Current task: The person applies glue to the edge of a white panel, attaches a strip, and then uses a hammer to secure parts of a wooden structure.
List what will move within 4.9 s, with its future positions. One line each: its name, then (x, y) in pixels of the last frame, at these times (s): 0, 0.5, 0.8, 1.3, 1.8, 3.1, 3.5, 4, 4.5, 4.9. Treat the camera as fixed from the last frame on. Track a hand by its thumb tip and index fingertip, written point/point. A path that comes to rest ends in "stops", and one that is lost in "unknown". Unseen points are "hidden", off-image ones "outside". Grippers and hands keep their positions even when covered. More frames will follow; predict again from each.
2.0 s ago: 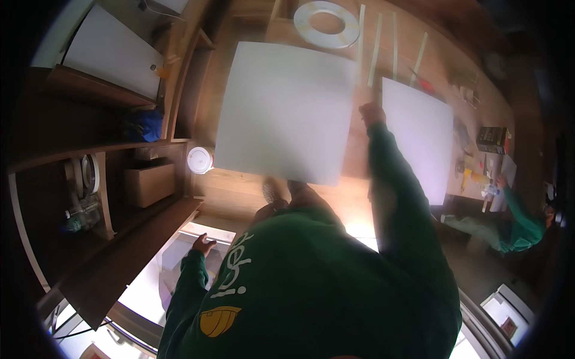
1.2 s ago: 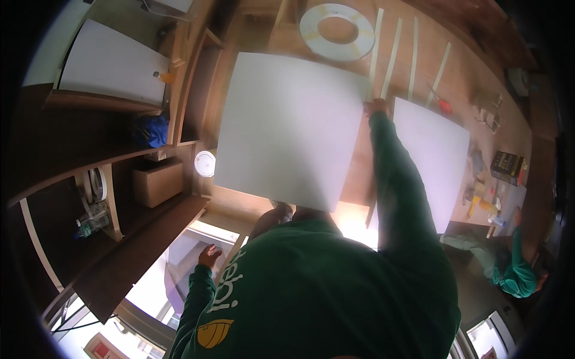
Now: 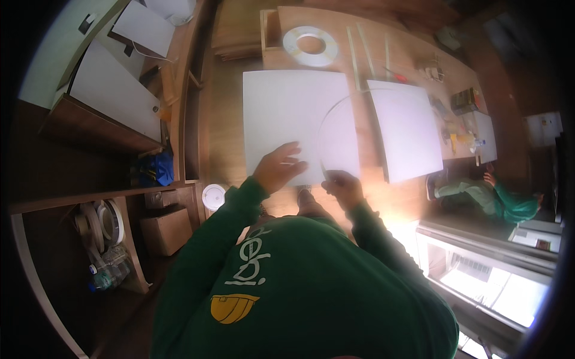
long white edge banding strip: (334, 106) (277, 126) (300, 146) (326, 185) (428, 181) (406, 245) (405, 244) (405, 240) (405, 221) (427, 213)
left hand: (302, 163)/(296, 146) (304, 155)/(302, 153) (312, 163)/(313, 161) (236, 124)/(247, 125) (396, 170)/(390, 163) (265, 191)/(268, 192) (265, 183)/(262, 177) (276, 181)/(272, 179) (367, 209)/(363, 194) (360, 208)/(356, 203)
right hand: (324, 184)/(324, 175) (321, 211)/(324, 201) (335, 214)/(336, 203) (360, 216)/(362, 206) (410, 186)/(404, 159) (433, 194)/(426, 199) (432, 197)/(424, 203) (433, 198)/(426, 202) (447, 183)/(428, 173) (444, 175)/(439, 171)

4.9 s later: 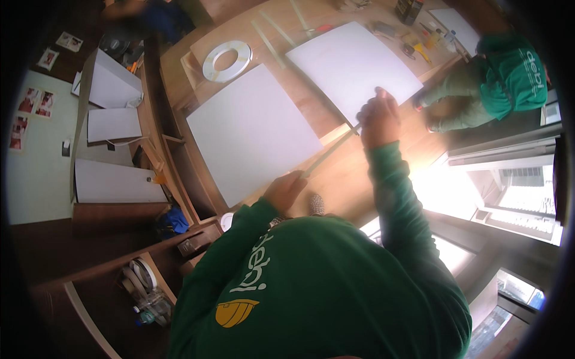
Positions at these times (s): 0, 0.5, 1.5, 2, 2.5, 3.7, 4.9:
long white edge banding strip: (325, 155) (321, 138) (284, 193) (290, 179) (294, 187) (293, 181) (297, 183)
left hand: (304, 181)/(305, 177) (287, 186)/(291, 187) (313, 145)/(319, 138) stops
right hand: (381, 92)/(375, 91) (347, 155)/(345, 146) (317, 165)/(314, 164) (312, 159)/(309, 157) (315, 163)/(313, 161) (310, 158)/(310, 156) (314, 157)/(315, 155)

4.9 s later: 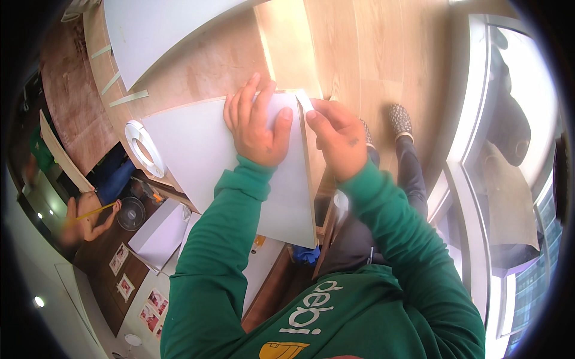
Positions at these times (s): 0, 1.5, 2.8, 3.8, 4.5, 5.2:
long white edge banding strip: (336, 193) (392, 228) (315, 191) (316, 186) (317, 183) (317, 175)
right hand: (307, 117)/(306, 106) (379, 84)/(360, 85) (302, 119)/(302, 100) (295, 121)/(300, 101) (301, 120)/(303, 102) (302, 120)/(304, 108)

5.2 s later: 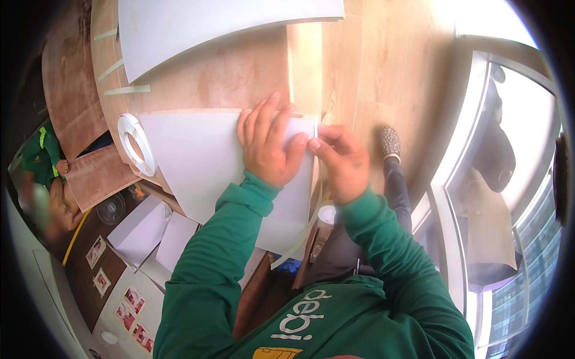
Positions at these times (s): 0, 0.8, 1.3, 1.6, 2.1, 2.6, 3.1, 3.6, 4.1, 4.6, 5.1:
long white edge banding strip: (321, 196) (319, 195) (320, 197) (319, 197) (319, 196) (319, 194) (316, 195) (317, 208) (323, 192) (328, 181) (331, 176)
right hand: (313, 143)/(315, 131) (312, 142)/(315, 130) (313, 142)/(316, 129) (312, 142)/(316, 129) (314, 136)/(318, 125) (316, 131)/(318, 122) (314, 131)/(317, 124) (323, 128)/(322, 121) (333, 118)/(329, 115) (338, 106)/(334, 108) (340, 111)/(336, 112)

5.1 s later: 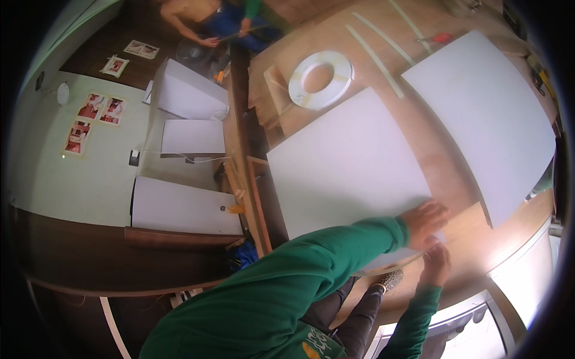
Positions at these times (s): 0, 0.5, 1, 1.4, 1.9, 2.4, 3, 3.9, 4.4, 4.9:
long white edge banding strip: (395, 263) (396, 268) (397, 271) (391, 276) (398, 270) (399, 267) (398, 266) (395, 269) (384, 268) (386, 269)
left hand: (435, 240)/(446, 219) (434, 235)/(447, 221) (439, 230)/(441, 227) (435, 237)/(437, 235) stops
right hand: (441, 245)/(437, 242) (436, 243)/(434, 240) (423, 237)/(424, 231) (422, 239)/(426, 233) (425, 238)/(426, 235) (418, 248)/(418, 243) (417, 249)/(416, 243) (417, 248)/(416, 244) stops

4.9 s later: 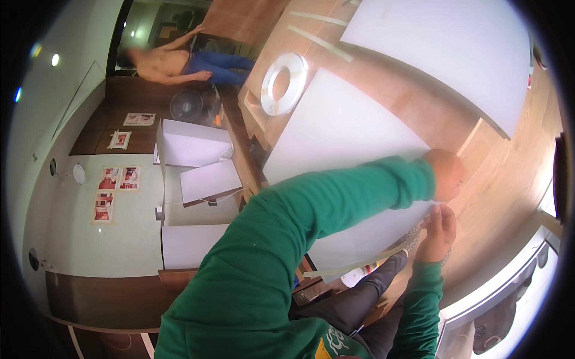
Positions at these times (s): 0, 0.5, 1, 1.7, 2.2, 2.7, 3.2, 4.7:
left hand: (455, 186)/(451, 183) (455, 187)/(450, 183) (440, 201)/(448, 189) (419, 204)/(425, 193) (416, 204)/(422, 194) (418, 212)/(427, 205) (417, 213)/(426, 211) (413, 217)/(420, 213)

